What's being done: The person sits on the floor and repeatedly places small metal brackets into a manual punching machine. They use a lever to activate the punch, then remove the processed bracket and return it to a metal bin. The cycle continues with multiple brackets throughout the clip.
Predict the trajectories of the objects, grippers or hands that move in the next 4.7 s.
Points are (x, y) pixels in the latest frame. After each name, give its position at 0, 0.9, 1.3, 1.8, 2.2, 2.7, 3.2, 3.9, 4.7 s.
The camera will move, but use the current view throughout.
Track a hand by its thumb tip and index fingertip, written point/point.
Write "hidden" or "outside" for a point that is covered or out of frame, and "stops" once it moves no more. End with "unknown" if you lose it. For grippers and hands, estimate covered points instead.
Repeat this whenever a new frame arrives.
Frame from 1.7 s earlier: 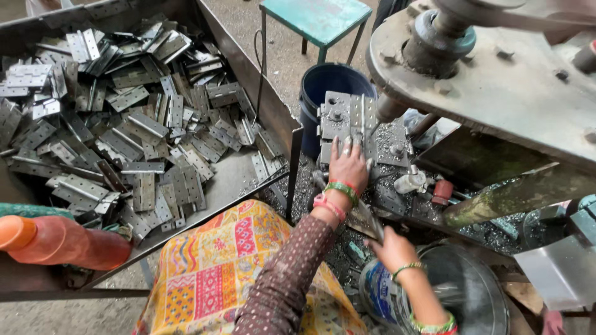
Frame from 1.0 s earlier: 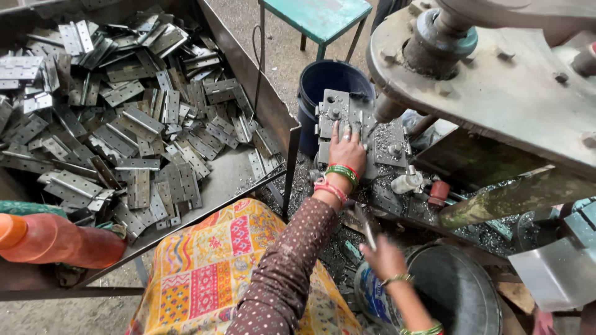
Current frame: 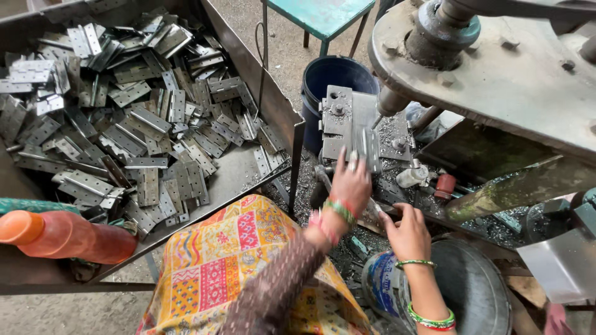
metal lever handle: (378, 211) (382, 217) (382, 218) (368, 226) (370, 227) (370, 225) (372, 225) (395, 208) (379, 216)
steel hinge bracket: (366, 149) (362, 145) (365, 151) (365, 143) (365, 129) (364, 118) (365, 111) stops
steel hinge bracket: (189, 181) (189, 181) (189, 181) (189, 181) (189, 181) (189, 181) (189, 181) (185, 172) (362, 151)
left hand: (366, 175)/(364, 168) (362, 156)/(362, 142) (374, 170)/(359, 153) (366, 159)/(358, 149) (369, 150)/(361, 143) (367, 143)/(362, 138) (369, 141)/(367, 140) (197, 174)/(182, 172) (370, 175)/(360, 151)
right hand: (383, 215)/(397, 208) (394, 210)/(409, 203) (391, 210)/(405, 205) (362, 245)/(382, 234) (368, 240)/(381, 242) (368, 238)/(383, 239) (371, 238)/(385, 239) (391, 224)/(407, 231) (371, 228)/(389, 231)

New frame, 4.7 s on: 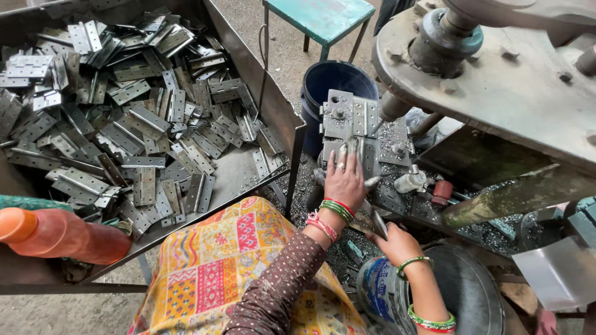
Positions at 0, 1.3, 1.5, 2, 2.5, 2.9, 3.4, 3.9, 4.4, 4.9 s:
metal lever handle: (376, 221) (371, 222) (373, 222) (373, 222) (378, 216) (376, 218) (377, 219) (365, 230) (369, 225) (372, 223)
steel hinge bracket: (366, 116) (366, 104) (365, 99) hidden hidden hidden hidden hidden hidden hidden
steel hinge bracket: (362, 155) (363, 140) (363, 128) (364, 119) (362, 145) (376, 168) (349, 148) (363, 147) (364, 137) (365, 127)
left hand: (369, 180)/(359, 155) (368, 153)/(361, 149) (367, 145)/(361, 143) (365, 143)/(361, 144) (361, 174)/(363, 169) (373, 180)/(374, 176) (360, 162)/(344, 141) (368, 163)/(359, 151) (365, 154)/(360, 142) (365, 149)/(360, 144)
right hand: (369, 232)/(386, 236) (367, 241)/(383, 241) (368, 239)/(384, 242) (368, 240)/(383, 241) (377, 222)/(387, 218) (384, 215)/(399, 208) (383, 216)/(395, 209) (362, 244)/(379, 235) (366, 242)/(381, 242) (367, 240)/(382, 241)

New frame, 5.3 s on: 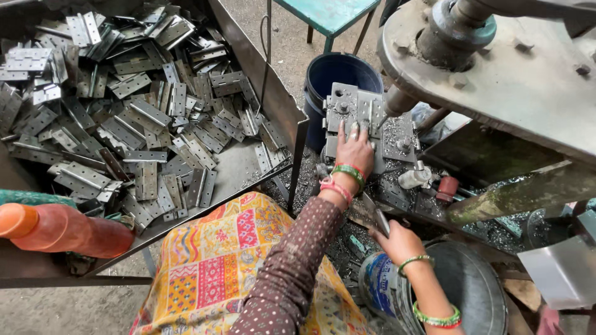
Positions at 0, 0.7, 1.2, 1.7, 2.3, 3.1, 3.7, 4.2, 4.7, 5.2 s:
metal lever handle: (378, 217) (392, 213) (385, 215) (377, 217) (368, 227) (371, 225) (368, 226) (383, 218) (383, 219) (378, 213)
steel hinge bracket: (201, 188) (204, 173) (251, 146) (367, 153) (365, 142) (368, 121) (370, 111) (370, 177) (366, 146) (367, 143)
left hand: (370, 148)/(364, 146) (221, 165)/(212, 157) (251, 159)/(252, 139) (373, 176)/(362, 158) (371, 159)/(361, 150) (368, 144)/(366, 143) (368, 137)/(364, 138) (369, 193)/(367, 185) (368, 163)/(372, 145) (372, 160)/(363, 147)
right hand: (371, 234)/(389, 236) (386, 227)/(403, 235) (379, 228)/(396, 236) (370, 229)/(387, 232) (363, 242)/(376, 239) (367, 239)/(381, 241) (364, 243)/(377, 243) (390, 211)/(405, 205) (393, 211)/(408, 204) (381, 220)/(398, 212)

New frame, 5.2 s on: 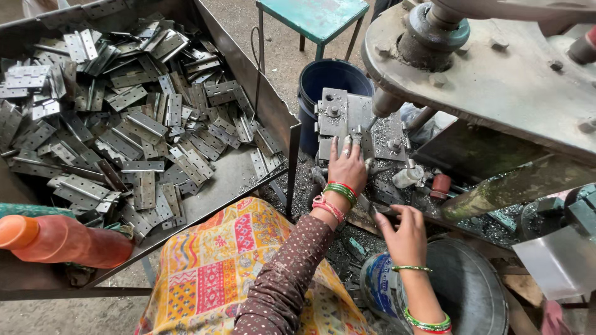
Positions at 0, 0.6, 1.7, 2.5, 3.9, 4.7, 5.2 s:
metal lever handle: (374, 213) (374, 218) (372, 223) (394, 207) (374, 214) (366, 227) (367, 225)
steel hinge bracket: (359, 145) (361, 132) (359, 111) (361, 114) (361, 114) (361, 107) (361, 97)
steel hinge bracket: (144, 191) (144, 191) (144, 191) (138, 192) (348, 147) (359, 144) (359, 130)
left hand: (366, 161)/(357, 149) (364, 151)/(358, 148) (367, 142)/(362, 141) (164, 184)/(145, 181) (346, 160)/(337, 143) (360, 161)/(356, 153) (365, 155)/(360, 153)
right hand: (377, 220)/(394, 211) (367, 236)/(383, 234) (369, 237)/(384, 241) (389, 225)/(406, 232) (368, 227)/(387, 230) (362, 243)/(376, 242) (362, 242)/(379, 241)

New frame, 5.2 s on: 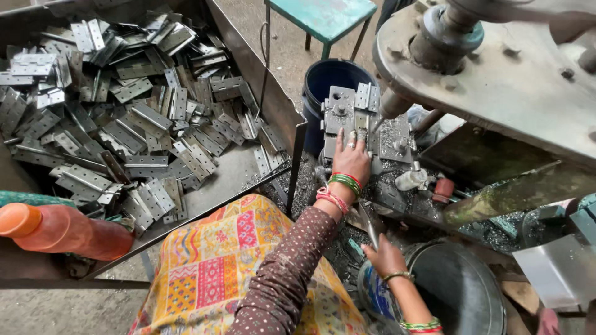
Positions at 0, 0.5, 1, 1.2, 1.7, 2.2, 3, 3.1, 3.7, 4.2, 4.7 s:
metal lever handle: (368, 226) (369, 226) (369, 227) (380, 215) (379, 215) (380, 217) (376, 218) (369, 227) (370, 226) (377, 227) (391, 204)
steel hinge bracket: (365, 131) (365, 122) (366, 115) (363, 139) (379, 154) (364, 146) (365, 133) (366, 131) (368, 119) stops
left hand: (369, 156)/(364, 154) (368, 149)/(363, 148) (367, 142)/(364, 145) (364, 159)/(369, 158) (383, 167)/(384, 161) (371, 167)/(359, 152) (367, 157)/(366, 157) (369, 155)/(365, 154) (366, 152)/(365, 150) (368, 153)/(369, 150) (189, 188)/(163, 178)
right hand: (363, 243)/(379, 242) (363, 244)/(379, 244) (365, 243)/(377, 247) (376, 224)/(388, 228) (375, 222)/(385, 223) (375, 223)/(387, 221) (371, 236)/(387, 237) (367, 240)/(381, 241) (365, 243)/(377, 244) (370, 241)/(381, 241) (385, 221)/(399, 228)

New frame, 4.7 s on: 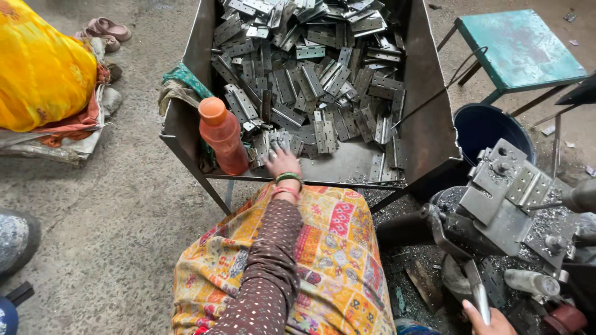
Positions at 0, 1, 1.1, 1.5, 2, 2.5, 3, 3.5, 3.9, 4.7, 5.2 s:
metal lever handle: (477, 288) (461, 293) (462, 290) (450, 292) (452, 291) (453, 291) (455, 291) (462, 291) (461, 291) (457, 295) (455, 294)
steel hinge bracket: (529, 189) (529, 189) (529, 189) (533, 183) (533, 177) (539, 168) hidden hidden hidden hidden hidden
steel hinge bracket: (279, 144) (500, 213) (500, 222) (512, 219) (513, 210) (526, 196) (533, 189) (512, 222) (550, 234) (514, 217) (519, 208)
left hand: (301, 154)/(287, 134) (481, 230)/(474, 202) (483, 246)/(477, 223) (488, 232)/(487, 220) (502, 229)/(491, 216) (496, 218)/(492, 214) (503, 216)/(495, 212) (482, 243)/(478, 236) (519, 256)/(519, 252) (493, 234)/(486, 216) (491, 228)/(486, 220)
right hand: (459, 300)/(469, 317) (446, 300)/(463, 314) (448, 300)/(466, 313) (437, 304)/(451, 318) (438, 304)/(453, 319) (439, 305)/(453, 319) (440, 306)/(454, 318) (453, 299)/(460, 313) (449, 296)/(461, 310) (441, 302)/(455, 315) (439, 305)/(453, 318)

